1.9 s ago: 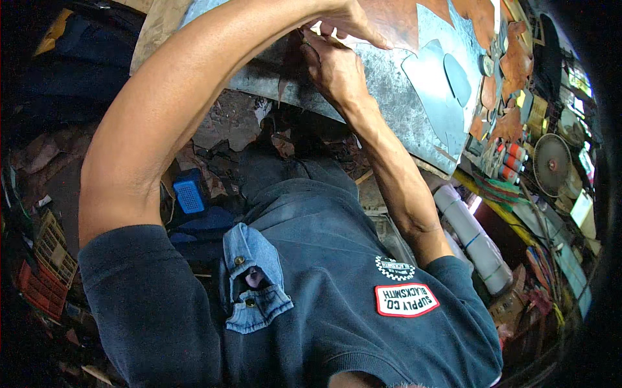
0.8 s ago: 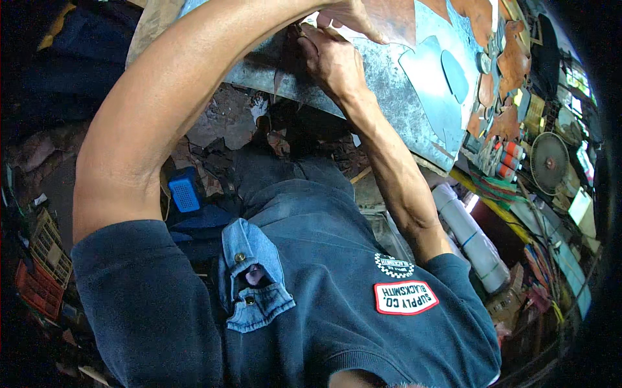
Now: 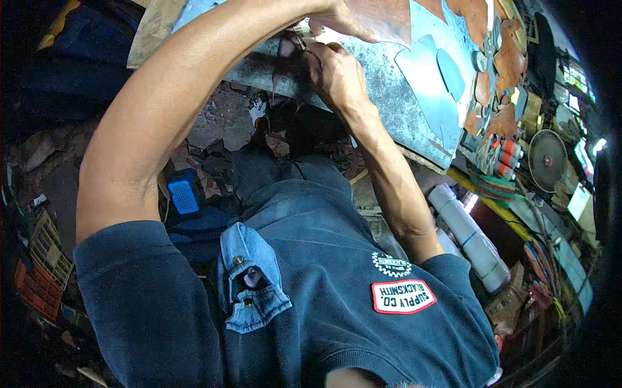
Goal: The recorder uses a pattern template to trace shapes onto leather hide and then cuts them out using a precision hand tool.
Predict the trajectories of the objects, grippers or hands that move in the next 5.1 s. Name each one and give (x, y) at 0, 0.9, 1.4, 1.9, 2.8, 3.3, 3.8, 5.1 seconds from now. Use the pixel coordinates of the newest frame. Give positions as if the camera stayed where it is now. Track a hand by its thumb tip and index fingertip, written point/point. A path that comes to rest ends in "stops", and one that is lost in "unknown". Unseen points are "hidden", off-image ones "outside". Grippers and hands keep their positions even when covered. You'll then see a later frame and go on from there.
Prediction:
metal cutting knife: (300, 43) (314, 62) (318, 54) (333, 58) (301, 14) (301, 12) outside (321, 8)
small tan cardboard template: (316, 29) (330, 44) (313, 22) (312, 27) (311, 34) (315, 34) stops
left hand: (325, 70)/(331, 41) (328, 42)/(314, 33) (303, 44)/(317, 36) (324, 64)/(322, 46) (332, 59)/(319, 47) (333, 59)/(320, 46) (331, 62)/(318, 47) (317, 60)/(314, 21)
right hand: (312, 58)/(311, 46) (321, 78)/(320, 65) (334, 58)/(323, 49) (349, 62)/(339, 53) (306, 14)/(294, 7) (313, 10)/(300, 5) outside (330, 15)/(326, 9)

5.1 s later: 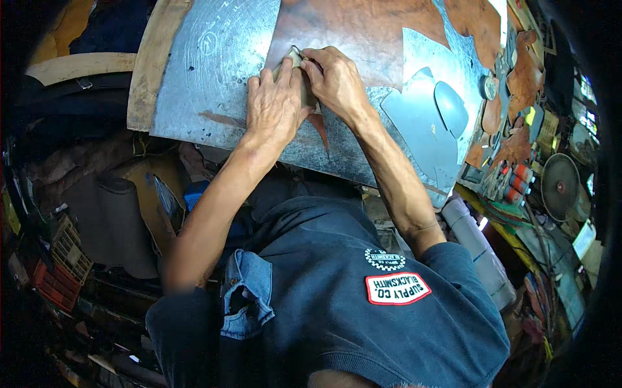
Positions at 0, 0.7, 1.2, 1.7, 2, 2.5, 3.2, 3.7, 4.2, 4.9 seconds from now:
metal cutting knife: (301, 54) (325, 112) (329, 145) (329, 112) (326, 109) (322, 108) (387, 169) (477, 176) (463, 185) (475, 184)
small tan cardboard template: (299, 80) (302, 86) (300, 87) (293, 81) (296, 84) (292, 81) (362, 154) (473, 167) (474, 159) (492, 161)
pointed brown leather scrap: (319, 128) (319, 128) (319, 128) (271, 172) (265, 166) (265, 166) hidden hidden hidden hidden
left hand: (302, 109)/(295, 69) (304, 106)/(295, 68) (303, 112)/(293, 72) (283, 172)/(282, 144) (298, 112)/(290, 72) (294, 111)/(287, 72) (306, 153)/(305, 127) (306, 156)/(304, 125) unknown
right hand: (309, 63)/(308, 53) (325, 115)/(328, 106) (329, 151)/(332, 140) (335, 121)/(335, 110) (324, 116)/(330, 101) (326, 119)/(329, 108) (378, 165)/(372, 156) (476, 180)/(481, 171) (474, 170)/(473, 171) (487, 172)/(486, 172)

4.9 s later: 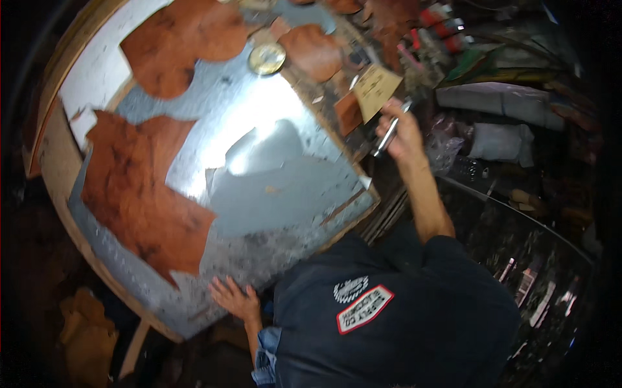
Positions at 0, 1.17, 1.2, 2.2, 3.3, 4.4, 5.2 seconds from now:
metal cutting knife: (390, 132) (404, 134) (402, 135) (436, 127) (300, 214) (357, 221) (396, 227)
small tan cardboard template: (375, 90) (398, 91) (395, 91) (433, 81) (345, 118) (345, 118) hidden
large brown leather hide: (141, 192) (141, 192) (141, 192) (141, 192) (141, 192) (153, 222) (165, 245)
large gray pattern template: (274, 192) (274, 192) (274, 192) (274, 192) (274, 192) (294, 206) (333, 179)
right hand: (386, 104)/(387, 103) (404, 107)/(403, 103) (398, 107)/(398, 102) (446, 102)/(442, 96) (283, 217)/(275, 201) (343, 224)/(349, 214) (383, 218)/(380, 207)

